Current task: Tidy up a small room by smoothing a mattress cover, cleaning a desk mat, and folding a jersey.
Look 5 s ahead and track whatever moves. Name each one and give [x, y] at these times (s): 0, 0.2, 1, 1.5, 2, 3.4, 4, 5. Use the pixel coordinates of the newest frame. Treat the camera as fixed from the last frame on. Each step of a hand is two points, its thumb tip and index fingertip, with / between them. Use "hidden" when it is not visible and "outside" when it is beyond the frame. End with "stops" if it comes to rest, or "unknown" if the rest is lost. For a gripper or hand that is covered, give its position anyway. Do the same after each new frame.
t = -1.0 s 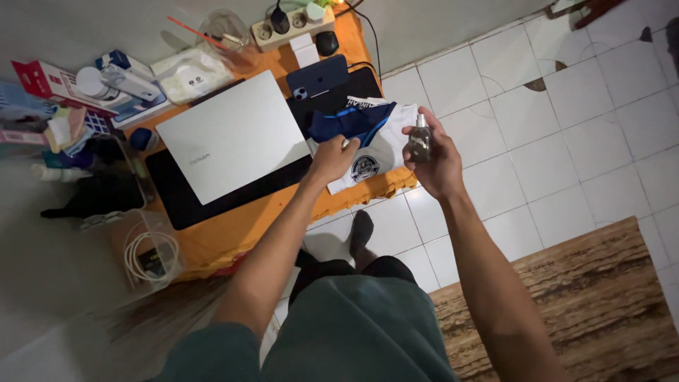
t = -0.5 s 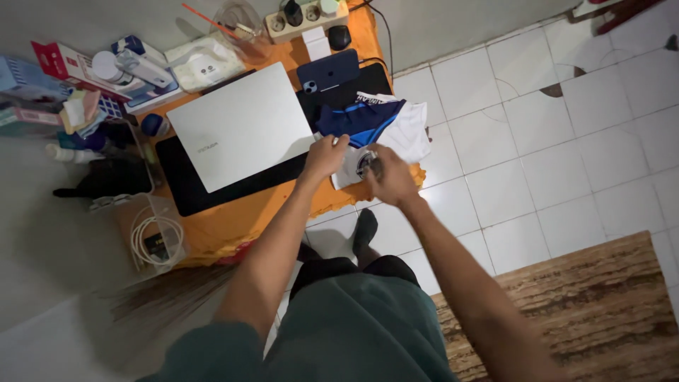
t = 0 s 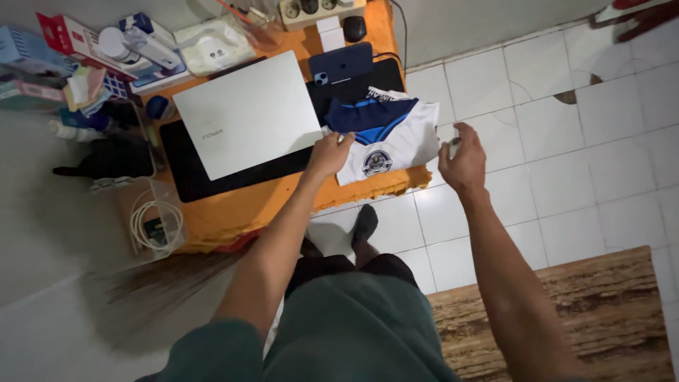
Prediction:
small clear spray bottle: [453, 147] [410, 155] [438, 154] [394, 148] [155, 158] [93, 136] [109, 130] [109, 131]
small bottle cap: [341, 138] [346, 137] [311, 131] [293, 132] [161, 148] hidden hidden hidden
left hand: [352, 134]/[342, 145] [358, 132]/[350, 144] [321, 127]/[318, 138] [300, 132]/[303, 134] [144, 133]/[161, 130] [109, 139]/[88, 126] [116, 130]/[102, 124] [121, 133]/[105, 126]
right hand: [441, 145]/[455, 126] [404, 155]/[412, 132] [425, 149]/[441, 132] [381, 144]/[399, 129] [135, 172]/[117, 119] [135, 156]/[127, 128] [145, 155]/[141, 134] [132, 161]/[127, 140]

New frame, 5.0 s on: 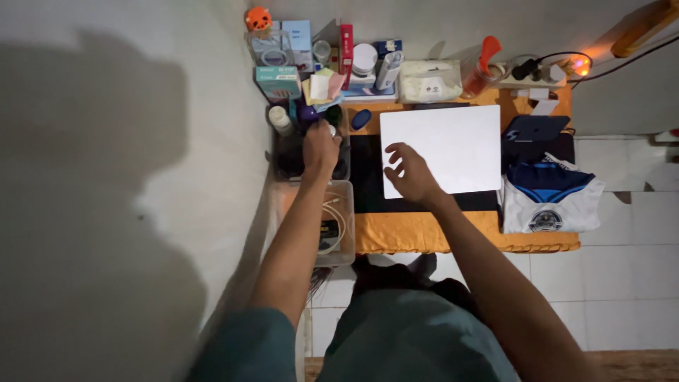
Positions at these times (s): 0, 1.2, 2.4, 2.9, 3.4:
navy and blue briefs: [547, 180] [547, 180] [555, 180] [545, 186] [564, 186]
left hand: [340, 136]/[330, 126] [538, 183]/[545, 169] [562, 177]/[570, 150] [533, 182]/[540, 177] [554, 195]/[554, 173]
right hand: [388, 169]/[389, 150] [562, 191]/[579, 171] [596, 181]/[603, 165] [600, 194]/[600, 188] [621, 197]/[628, 185]

